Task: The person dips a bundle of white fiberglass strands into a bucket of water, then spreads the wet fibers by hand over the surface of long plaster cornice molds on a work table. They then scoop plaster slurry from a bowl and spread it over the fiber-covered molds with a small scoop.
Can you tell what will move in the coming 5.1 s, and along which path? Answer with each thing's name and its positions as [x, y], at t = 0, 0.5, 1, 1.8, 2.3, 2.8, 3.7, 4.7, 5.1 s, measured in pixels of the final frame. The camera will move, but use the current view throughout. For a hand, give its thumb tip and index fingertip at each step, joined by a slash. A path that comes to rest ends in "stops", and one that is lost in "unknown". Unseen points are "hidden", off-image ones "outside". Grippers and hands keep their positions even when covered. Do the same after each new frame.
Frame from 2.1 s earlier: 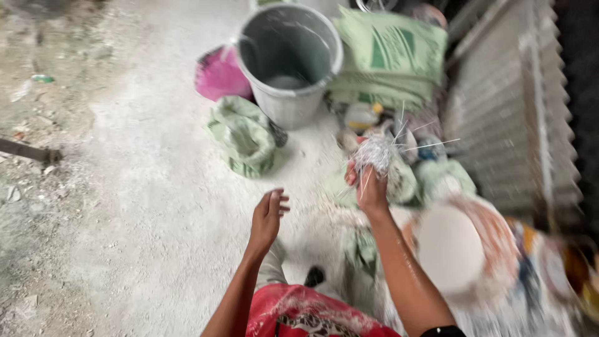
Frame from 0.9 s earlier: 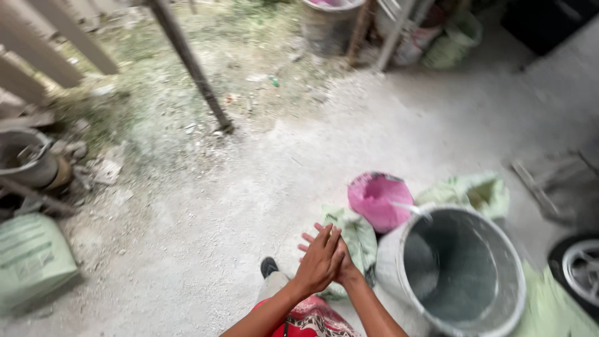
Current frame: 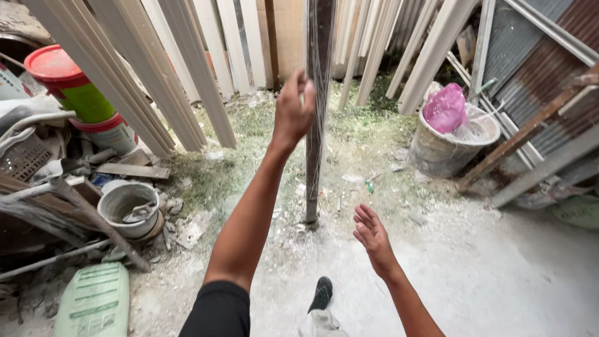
long white fiberglass strand bundle: [316, 103] [317, 59] [310, 197] outside outside outside hidden hidden hidden
left hand: [309, 85]/[305, 73] outside unknown
right hand: [360, 225]/[363, 205] [354, 148]/[351, 139] [376, 140]/[375, 132] outside outside outside outside unknown

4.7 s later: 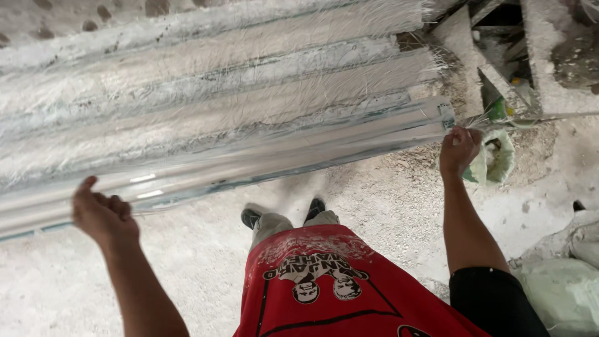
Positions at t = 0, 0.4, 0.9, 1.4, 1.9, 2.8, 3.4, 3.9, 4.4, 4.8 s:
long white fiberglass strand bundle: [271, 161] [236, 175] [220, 176] [221, 178] [189, 188] [48, 217] [6, 233] outside outside outside
left hand: [90, 185]/[97, 181] [26, 231]/[36, 224] [18, 240]/[28, 232] [30, 230]/[44, 218] [72, 211]/[82, 207] outside outside outside outside outside
right hand: [450, 128]/[451, 124] [413, 128]/[415, 125] [399, 137]/[400, 130] [401, 141]/[398, 133] [329, 151]/[329, 140] [205, 172]/[213, 168] [136, 201]/[143, 196] [71, 214]/[78, 212] outside outside

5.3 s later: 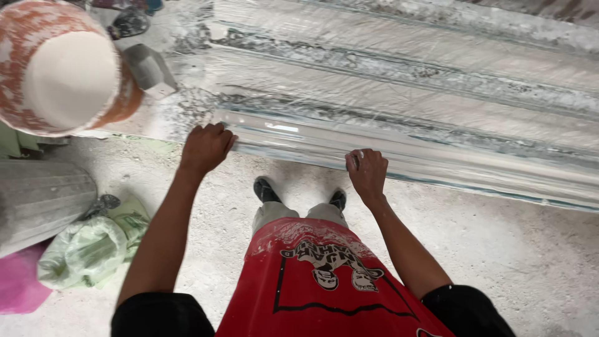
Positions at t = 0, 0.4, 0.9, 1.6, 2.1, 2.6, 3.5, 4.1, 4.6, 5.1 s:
long white fiberglass strand bundle: [337, 154] [330, 155] [313, 148] [318, 166] hidden hidden hidden hidden hidden hidden
left hand: [236, 136]/[227, 140] [225, 132]/[219, 134] [217, 126]/[214, 117] [184, 227]/[177, 217] outside outside outside outside unknown
right hand: [346, 154]/[352, 153] [296, 148]/[301, 147] [255, 138]/[258, 137] [203, 182]/[203, 174] outside outside outside outside outside outside

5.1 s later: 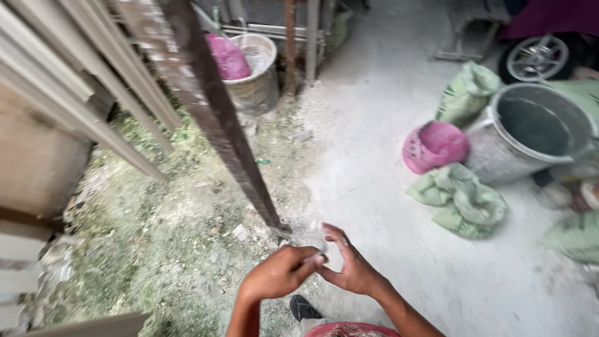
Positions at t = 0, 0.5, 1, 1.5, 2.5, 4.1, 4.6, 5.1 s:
long white fiberglass strand bundle: [316, 242] [498, 330] outside outside hidden hidden outside hidden
left hand: [319, 257]/[318, 261] [501, 325]/[487, 323] outside outside unknown
right hand: [323, 267]/[326, 235] outside outside outside unknown

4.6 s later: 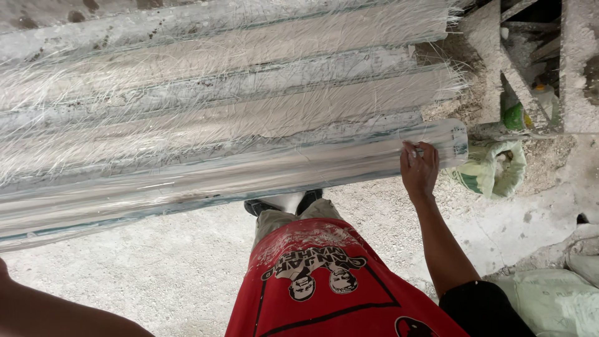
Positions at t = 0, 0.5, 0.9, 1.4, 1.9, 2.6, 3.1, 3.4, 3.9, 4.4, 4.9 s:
long white fiberglass strand bundle: [215, 187] [210, 188] [220, 180] [199, 179] [170, 181] [87, 196] [49, 215] [4, 220] outside outside outside
right hand: [404, 151]/[405, 142] [399, 147]/[403, 137] [402, 148]/[401, 139] [306, 151]/[307, 142] [206, 163]/[215, 162] [162, 177]/[172, 172] [126, 192]/[138, 189] [78, 201]/[93, 198] [5, 206]/[18, 204] outside outside

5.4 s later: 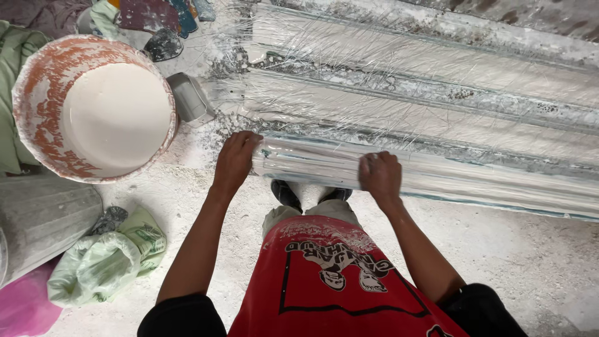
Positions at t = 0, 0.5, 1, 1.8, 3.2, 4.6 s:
long white fiberglass strand bundle: [337, 164] [341, 168] [336, 166] [343, 164] [399, 165] [399, 165]
small gray scoop: [190, 97] [190, 97] [190, 97] [190, 97] [190, 69] [127, 110]
left hand: [250, 149]/[259, 139] [255, 148]/[255, 140] [246, 155]/[250, 149] [230, 152]/[234, 140] [176, 75]/[181, 77] [101, 105]/[106, 94]
right hand: [362, 158]/[366, 157] [394, 164]/[400, 164] [347, 157]/[352, 156] [280, 145]/[287, 144] [341, 156]/[340, 147] [309, 127]/[304, 124]

